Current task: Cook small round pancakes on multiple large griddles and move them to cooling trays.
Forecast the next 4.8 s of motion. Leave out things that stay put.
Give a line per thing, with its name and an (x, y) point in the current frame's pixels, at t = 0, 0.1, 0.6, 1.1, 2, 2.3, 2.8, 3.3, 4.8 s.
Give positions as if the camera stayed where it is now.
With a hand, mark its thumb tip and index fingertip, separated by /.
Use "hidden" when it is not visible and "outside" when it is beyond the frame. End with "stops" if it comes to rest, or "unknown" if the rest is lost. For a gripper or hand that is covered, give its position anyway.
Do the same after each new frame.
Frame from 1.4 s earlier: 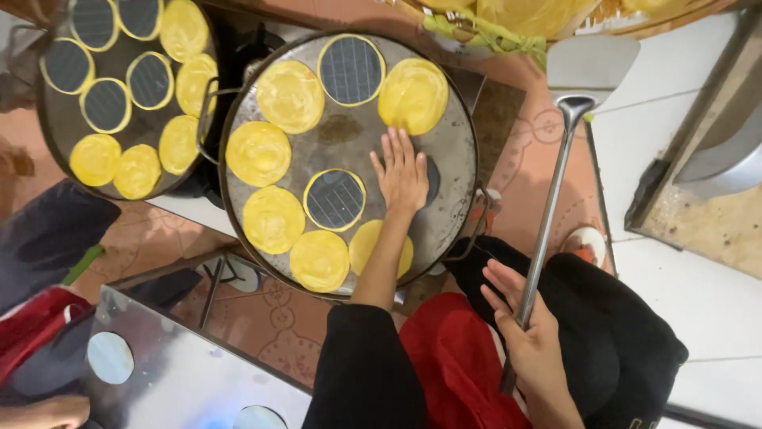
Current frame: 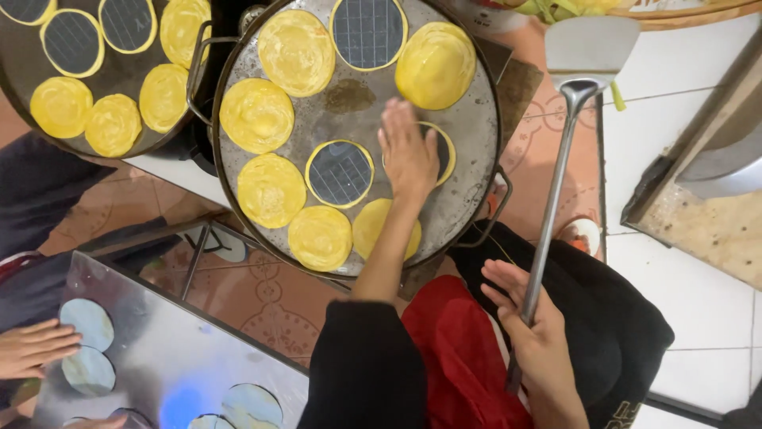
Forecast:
long metal spatula: (557, 185) (562, 188) (554, 204) (551, 199) (555, 198) (557, 198) (551, 207) (470, 193) (399, 225)
pancake topped with dark round tile: (437, 153) (424, 150) (427, 151) (423, 149) (450, 139) (452, 132) stops
round tile with dark gridded back: (339, 174) (339, 174) (339, 174) (339, 174) (339, 174) (339, 174) (336, 167) (334, 168) (319, 176)
left hand: (438, 137)/(416, 107) (441, 154)/(413, 130) (454, 162)/(427, 126) (415, 160)/(427, 128) (438, 144)/(458, 110) (436, 149)/(456, 119) (354, 171)/(344, 161) (369, 160)/(352, 154) (336, 159)/(337, 157)
right hand: (504, 306)/(501, 265) (507, 310)/(503, 267) (507, 312)/(506, 271) (506, 307)/(503, 267) (509, 300)/(506, 261) (510, 300)/(507, 262) (506, 301)/(506, 266) (482, 294)/(485, 270) (459, 292)/(453, 260)

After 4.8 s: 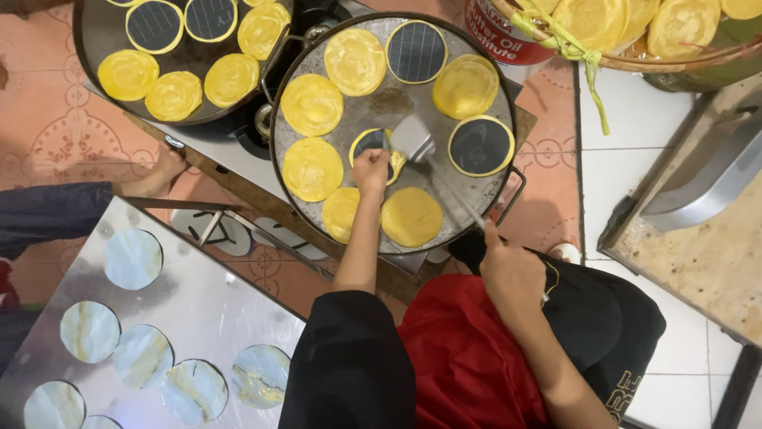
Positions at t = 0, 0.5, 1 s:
long metal spatula: (449, 187) (486, 184) (447, 187)
round tile with dark gridded back: (375, 155) (349, 152) (199, 295)
left hand: (385, 151)/(385, 151) (333, 154)/(336, 157) (175, 310)/(179, 308)
right hand: (496, 248)/(492, 220) (519, 243)/(517, 240) (484, 207)/(487, 206)

